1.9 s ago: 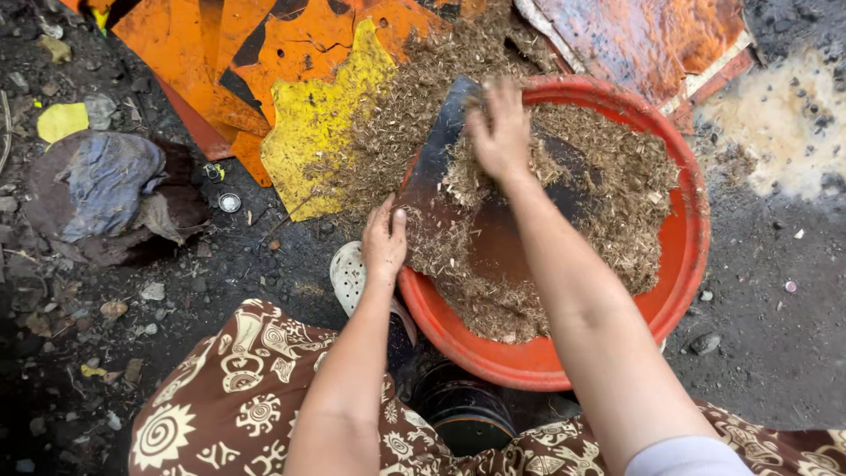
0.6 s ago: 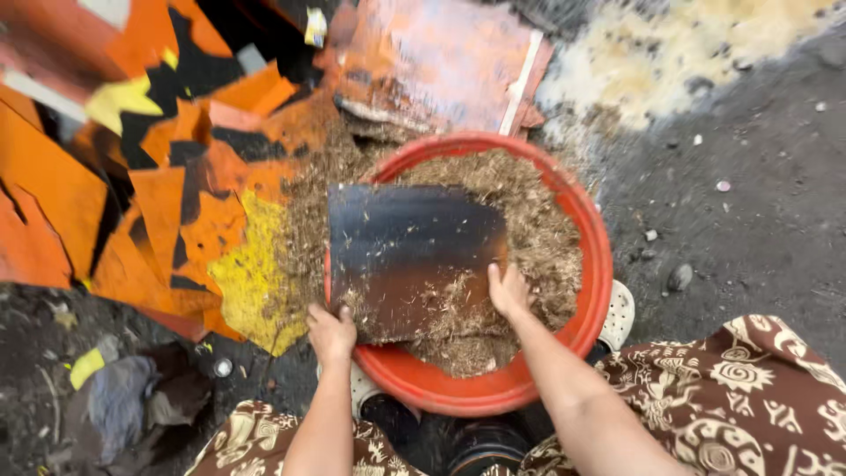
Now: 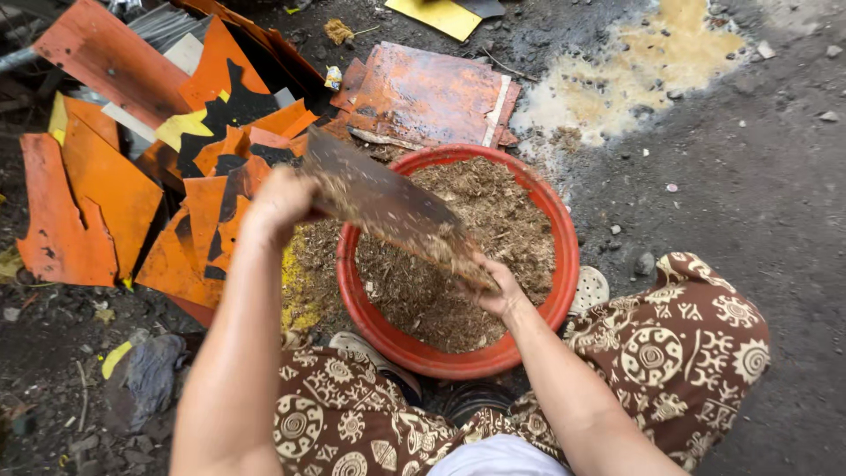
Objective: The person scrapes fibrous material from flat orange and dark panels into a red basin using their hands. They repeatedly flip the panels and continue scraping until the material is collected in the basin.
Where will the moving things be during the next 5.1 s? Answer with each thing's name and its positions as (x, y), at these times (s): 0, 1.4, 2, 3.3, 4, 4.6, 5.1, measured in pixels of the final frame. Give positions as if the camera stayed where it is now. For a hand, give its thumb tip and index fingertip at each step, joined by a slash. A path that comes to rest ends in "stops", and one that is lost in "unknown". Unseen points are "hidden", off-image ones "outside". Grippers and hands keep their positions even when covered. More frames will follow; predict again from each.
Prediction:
dark and orange panel: (394, 209) outside (457, 167) outside stops
stained orange panel with chipped edge: (430, 95) (430, 95) (430, 95) (430, 95) (430, 95) (423, 81) (425, 71)
left hand: (319, 183)/(324, 186) (302, 164)/(292, 154) (319, 179)/(310, 178) (345, 153)/(343, 147) stops
right hand: (477, 256)/(462, 254) (513, 72)/(506, 64) (465, 234)/(455, 216) unknown

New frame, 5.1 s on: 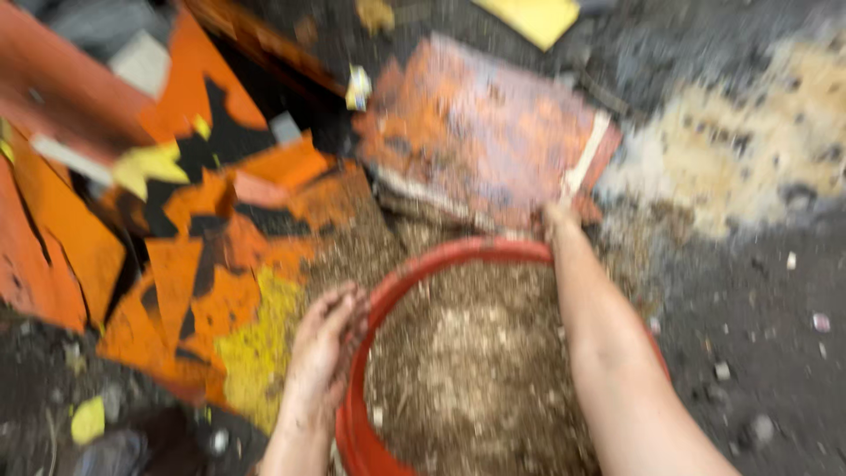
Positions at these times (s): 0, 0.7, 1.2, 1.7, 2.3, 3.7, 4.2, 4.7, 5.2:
stained orange panel with chipped edge: (482, 132) (470, 139) (466, 129) (482, 133) (467, 296) (422, 319) (380, 325) (380, 353) (437, 342)
handful of sawdust: hidden hidden hidden hidden hidden hidden hidden (527, 369) (530, 333)
left hand: (347, 297)/(350, 284) (344, 307)/(349, 295) (343, 312)/(348, 299) (342, 307)/(347, 291) (283, 353)/(285, 335) (387, 400)/(375, 389) (311, 419)/(304, 415) (281, 432)/(275, 422) (356, 385)/(351, 378)
right hand: (534, 201)/(538, 196) (503, 197)/(531, 208) (517, 192)/(516, 190) (535, 171)/(547, 151) (558, 361)/(565, 332) (584, 332)/(588, 317) (544, 338)/(557, 318) (512, 379)/(495, 346) (517, 361)/(546, 310)

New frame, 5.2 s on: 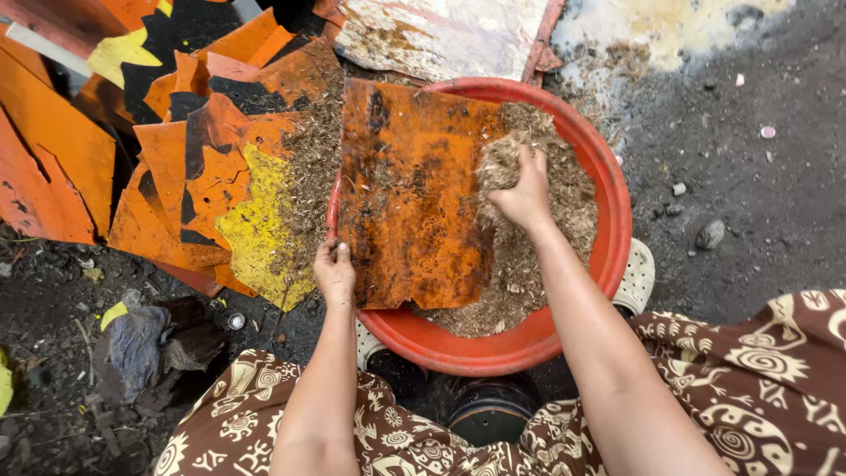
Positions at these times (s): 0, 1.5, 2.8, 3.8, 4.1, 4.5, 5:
stained orange panel with chipped edge: (416, 194) (433, 176) (427, 186) (411, 175) (412, 179) (415, 179) (421, 183)
handful of sawdust: (502, 164) (478, 170) (486, 179) (381, 177) (392, 227) (387, 237) (400, 231)
left hand: (344, 241)/(339, 235) (399, 258)/(356, 229) (397, 256)/(361, 228) (386, 261)/(361, 232) (385, 260)/(357, 231) (381, 265)/(360, 232) (381, 272)/(364, 240)
right hand: (491, 192)/(516, 140) (462, 200)/(463, 183) (478, 200)/(478, 186) (382, 190)/(371, 175) (391, 206)/(397, 202) (397, 219)/(393, 213) (403, 218)/(401, 212)

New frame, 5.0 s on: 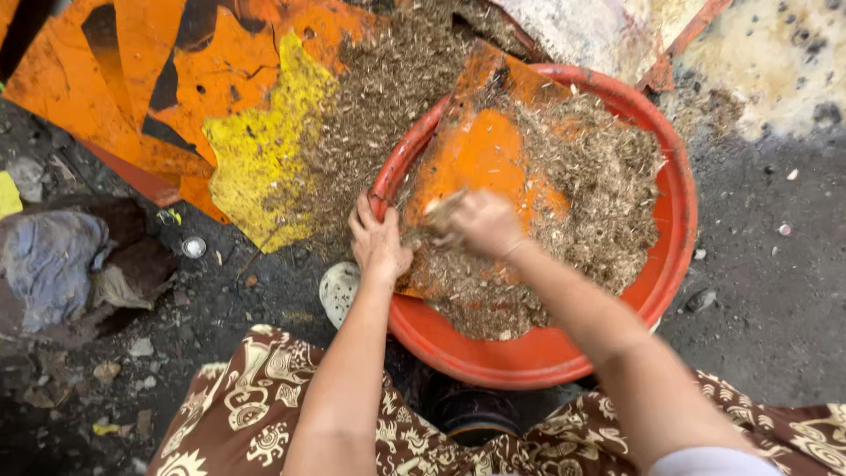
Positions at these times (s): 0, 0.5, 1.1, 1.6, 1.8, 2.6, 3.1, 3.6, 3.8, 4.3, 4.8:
stained orange panel with chipped edge: (502, 182) (550, 192) (547, 190) (547, 190) (547, 190) (547, 190) (547, 190) (525, 209) (533, 204) (621, 231) (743, 213)
handful of sawdust: (446, 218) (481, 249) (567, 244) (466, 276) (464, 206) (504, 196) (527, 236) (531, 244) (532, 247) hidden hidden
left hand: (404, 253)/(393, 211) (399, 245)/(402, 222) (417, 245)/(397, 199) (376, 239)/(405, 200) (383, 242)/(402, 203) (402, 254)/(399, 195) (427, 241)/(400, 188) (460, 138)/(433, 101) (480, 129)/(464, 91) (558, 102)/(543, 107) (504, 168)/(472, 215)
right hand: (453, 205)/(452, 197) (480, 266)/(471, 252) (542, 262)/(537, 251) (471, 286)/(459, 277) (458, 235)/(460, 227) (500, 203)/(498, 199) (519, 253)/(519, 238) (517, 307)/(512, 281) (520, 255)/(536, 234) (608, 179)/(599, 185) (544, 181)/(574, 132)

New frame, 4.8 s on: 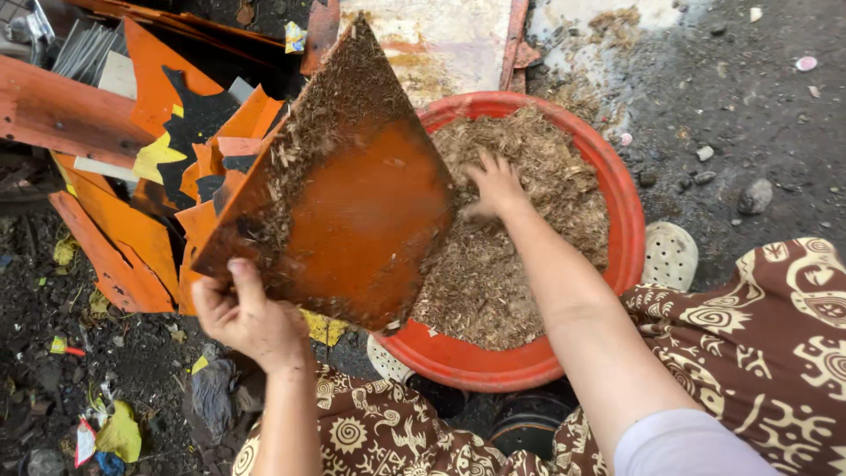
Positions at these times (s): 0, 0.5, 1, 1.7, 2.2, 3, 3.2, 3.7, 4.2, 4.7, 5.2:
stained orange panel with chipped edge: (346, 198) (341, 235) (358, 285) (383, 256) (397, 273) (385, 211) (398, 192) (376, 206) (391, 253) (375, 256) (315, 313)
handful of sawdust: hidden hidden (436, 226) (346, 201) (359, 224) (450, 162) (422, 96) (481, 225) hidden hidden hidden
left hand: (236, 255)/(237, 286) (271, 254)/(265, 239) (293, 259)/(285, 227) (303, 215)/(336, 196) (314, 250)/(345, 244) (290, 231)/(304, 213) (289, 219)/(307, 206) (256, 212)/(288, 191) (261, 248)/(317, 225) (220, 218)/(227, 231) (264, 261)/(267, 245)
right hand: (468, 206)/(463, 160) (502, 288)/(486, 247) (425, 245)/(432, 186) (359, 223)/(355, 195) (346, 249)/(350, 224) (437, 164)/(439, 144) (412, 107)/(419, 84) (482, 222)/(485, 209) (481, 166)/(496, 108) (482, 225)/(474, 213) (346, 359)/(343, 359)

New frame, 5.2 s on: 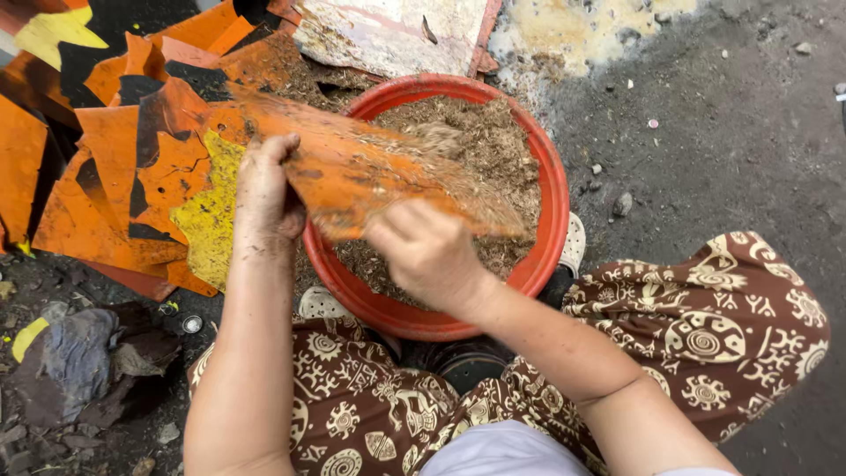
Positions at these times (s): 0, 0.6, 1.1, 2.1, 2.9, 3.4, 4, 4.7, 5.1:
stained orange panel with chipped edge: (377, 169) (348, 205) (322, 213) (364, 188) (363, 181) (362, 178) (360, 174) (363, 181) (359, 184)
left hand: (293, 138)/(292, 127) (267, 203)/(256, 188) (236, 208)/(223, 188) (406, 181)/(402, 165) (404, 213)/(417, 183) (364, 172)/(349, 148) (369, 125)/(358, 102) (430, 161)/(427, 133) (419, 144)/(416, 116)
right hand: (383, 228)/(381, 227) (456, 153)/(449, 139) (455, 203)/(450, 171) (431, 249)/(443, 185) (434, 246)/(450, 227) (435, 249)/(455, 236) (435, 246)/(457, 239) (443, 250)/(455, 242) (443, 246)/(459, 237)

